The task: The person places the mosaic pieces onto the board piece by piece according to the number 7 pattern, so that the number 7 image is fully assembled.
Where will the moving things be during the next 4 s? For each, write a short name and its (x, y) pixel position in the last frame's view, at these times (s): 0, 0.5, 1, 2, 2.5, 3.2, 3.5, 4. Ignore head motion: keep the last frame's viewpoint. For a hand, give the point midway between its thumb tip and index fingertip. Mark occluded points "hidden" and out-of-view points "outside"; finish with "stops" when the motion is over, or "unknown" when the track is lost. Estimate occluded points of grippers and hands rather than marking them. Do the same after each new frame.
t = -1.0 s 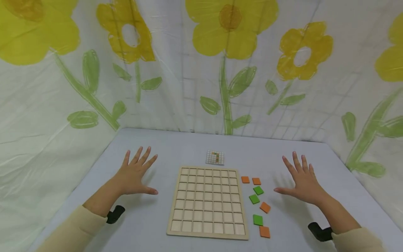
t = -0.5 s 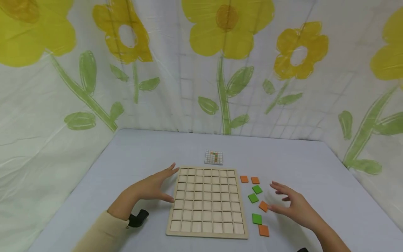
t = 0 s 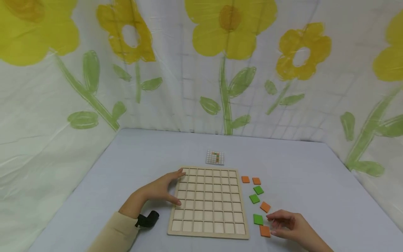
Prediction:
orange square tile: (265, 231) (265, 231) (264, 231) (256, 215) (239, 201) (209, 185) (204, 177) (200, 172)
right hand: (267, 223) (264, 231) (263, 231) (255, 217) (237, 202) (207, 187) (202, 178) (197, 174)

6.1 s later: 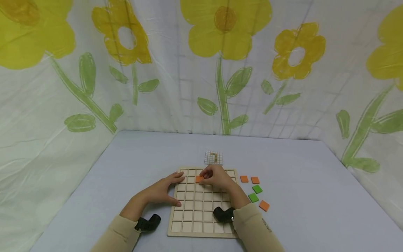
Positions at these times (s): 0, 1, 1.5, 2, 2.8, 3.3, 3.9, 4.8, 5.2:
green square tile: (258, 218) (258, 218) (258, 218) (258, 218) (258, 218) (258, 218) (259, 219) (250, 208) (240, 199)
right hand: (197, 180) (220, 176) (240, 190) (253, 203) (255, 218) (255, 219) (257, 221) (249, 210) (238, 202)

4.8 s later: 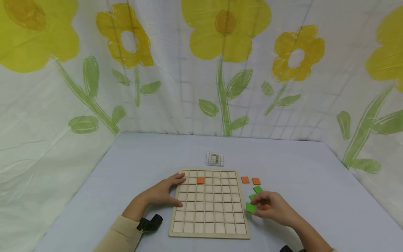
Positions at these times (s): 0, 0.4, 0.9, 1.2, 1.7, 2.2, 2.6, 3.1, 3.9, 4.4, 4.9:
green square tile: (251, 208) (241, 199) (229, 191) (220, 187) (211, 181) (208, 176) (208, 179) stops
right hand: (249, 210) (239, 202) (227, 192) (219, 188) (210, 183) (206, 178) stops

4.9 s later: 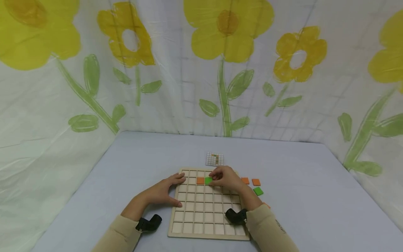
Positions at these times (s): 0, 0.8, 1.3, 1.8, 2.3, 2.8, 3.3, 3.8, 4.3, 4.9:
orange square tile: (266, 208) (266, 208) (266, 208) (266, 208) (266, 208) (266, 208) (266, 208) (265, 209) (266, 208) (259, 196)
right hand: (207, 181) (229, 177) (244, 186) (257, 194) (266, 203) (266, 211) (265, 212) (265, 211) (266, 211) (257, 198)

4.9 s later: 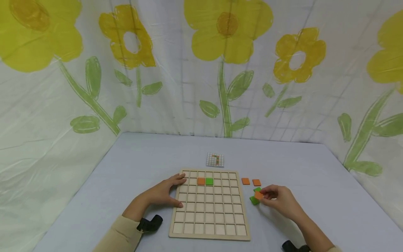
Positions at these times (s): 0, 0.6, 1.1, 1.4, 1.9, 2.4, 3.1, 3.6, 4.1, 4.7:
orange square tile: (259, 196) (243, 188) (232, 182) (225, 181) (218, 179) (218, 181) stops
right hand: (258, 198) (242, 189) (230, 182) (223, 181) (216, 180) (215, 182) (216, 183) (215, 182) (218, 178) (233, 177)

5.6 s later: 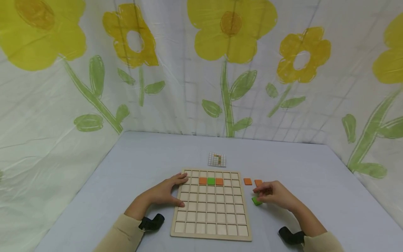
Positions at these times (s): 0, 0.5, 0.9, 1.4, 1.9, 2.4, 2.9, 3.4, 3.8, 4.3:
green square tile: (256, 201) (256, 200) (257, 200) (258, 200) (256, 199) (251, 193) (237, 187) (226, 183) (221, 183) (219, 186)
right hand: (253, 197) (255, 200) (256, 202) (256, 202) (256, 200) (250, 194) (237, 188) (225, 185) (220, 184) (219, 188)

